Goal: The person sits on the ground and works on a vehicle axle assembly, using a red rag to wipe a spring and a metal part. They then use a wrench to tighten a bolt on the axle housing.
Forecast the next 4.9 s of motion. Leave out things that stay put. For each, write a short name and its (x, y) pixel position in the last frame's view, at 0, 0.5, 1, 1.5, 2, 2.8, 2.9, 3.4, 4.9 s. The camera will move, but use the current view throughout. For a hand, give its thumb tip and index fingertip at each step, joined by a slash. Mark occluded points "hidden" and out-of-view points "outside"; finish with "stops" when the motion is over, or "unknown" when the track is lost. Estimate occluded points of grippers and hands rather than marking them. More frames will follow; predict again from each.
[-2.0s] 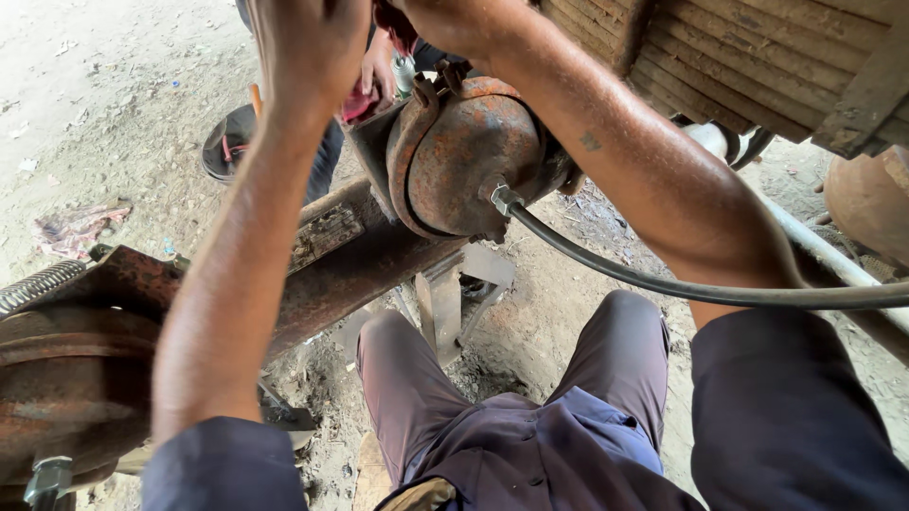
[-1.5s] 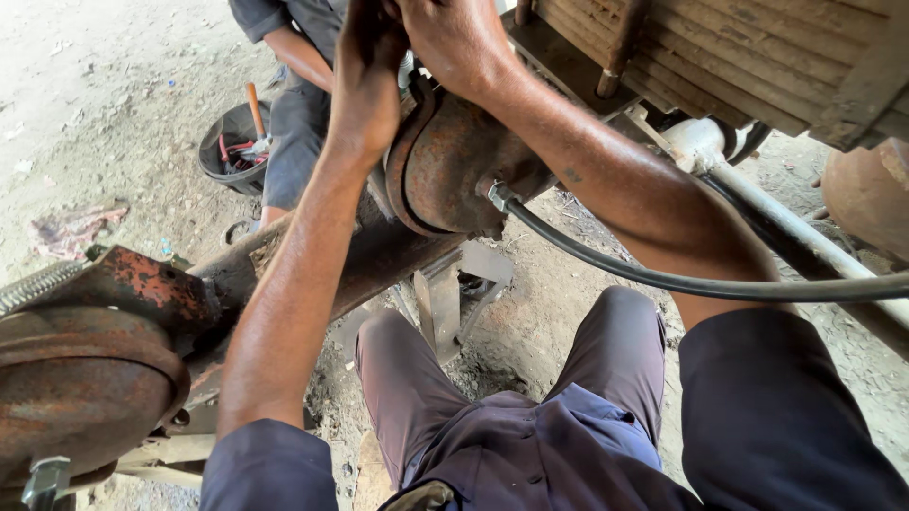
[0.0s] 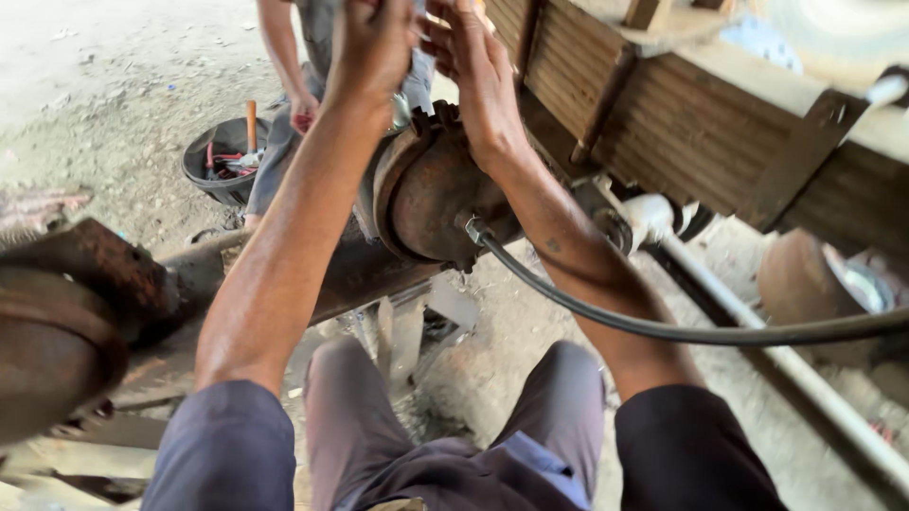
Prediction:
red rag: (372, 4) outside outside outside outside outside outside outside outside
left hand: outside/(414, 11) (437, 3)/(418, 7) (404, 29)/(396, 16) (402, 35)/(409, 28) (405, 30)/(420, 34) outside outside outside/(479, 6) outside/(509, 33)
right hand: (471, 15)/(428, 11) (470, 14)/outside (422, 8)/(393, 8) (421, 42)/(401, 39) (417, 10)/(404, 27) (461, 10)/outside (465, 14)/outside (496, 12)/outside (520, 42)/(465, 25)

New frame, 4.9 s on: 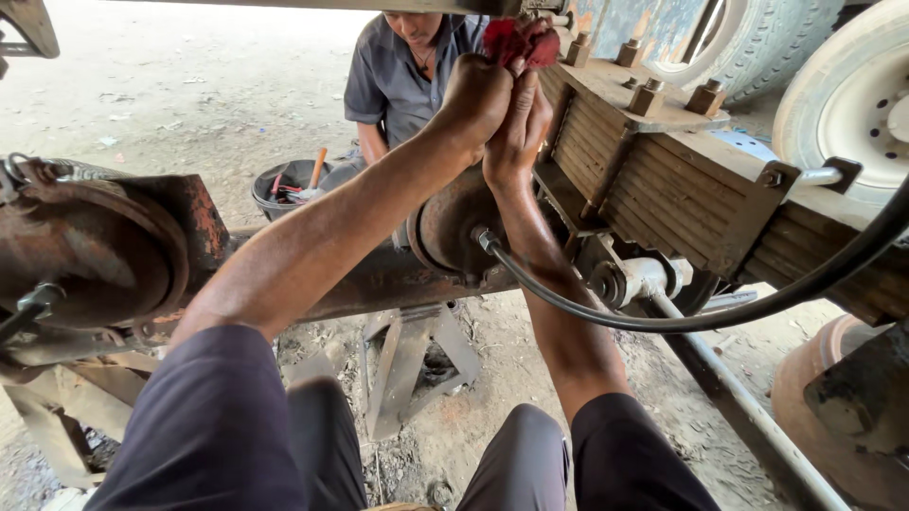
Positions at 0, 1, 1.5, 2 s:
red rag: (520, 43) (486, 117) (474, 143) (422, 144)
right hand: (534, 80)/(499, 69) (520, 119)/(497, 137) (508, 127)/(508, 139) (503, 116)/(494, 133)

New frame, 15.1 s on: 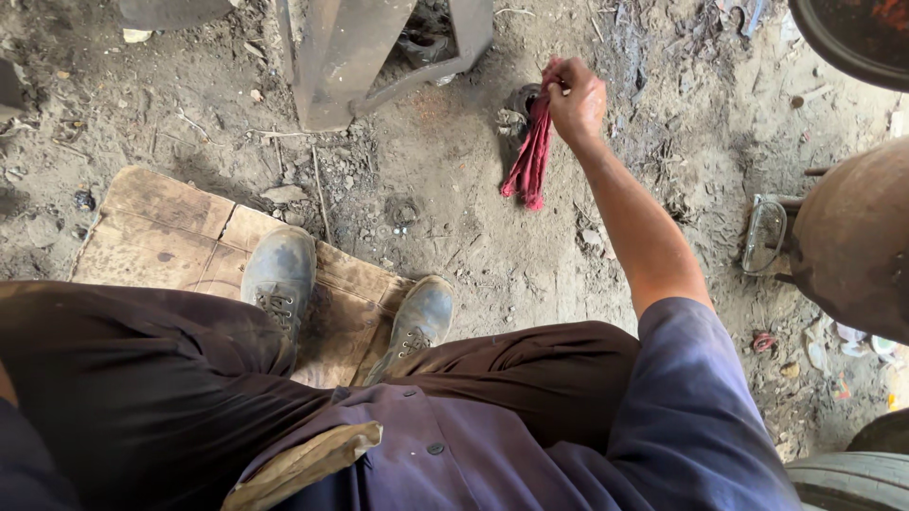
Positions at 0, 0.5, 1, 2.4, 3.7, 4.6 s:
red rag: (531, 149) (529, 149) (529, 153) (535, 200) outside hidden
right hand: (551, 73)/(549, 65) (536, 85)/(524, 74) (531, 95)/(527, 84) (547, 184)/(560, 159) outside (159, 236)/(156, 209)

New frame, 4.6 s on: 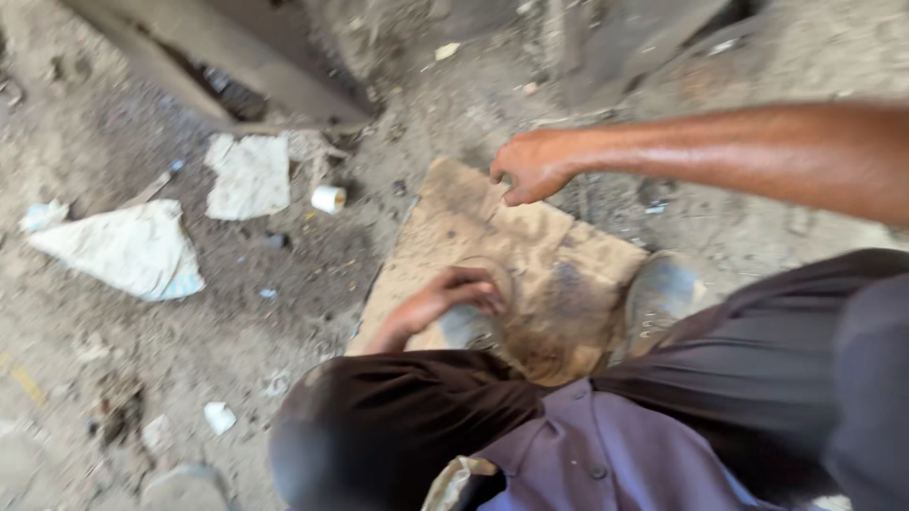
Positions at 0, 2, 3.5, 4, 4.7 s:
right hand: (512, 203)/(500, 182) (663, 140)/(652, 121) (668, 139)/(661, 119) (666, 140)/(657, 121) (670, 142)/(665, 123)

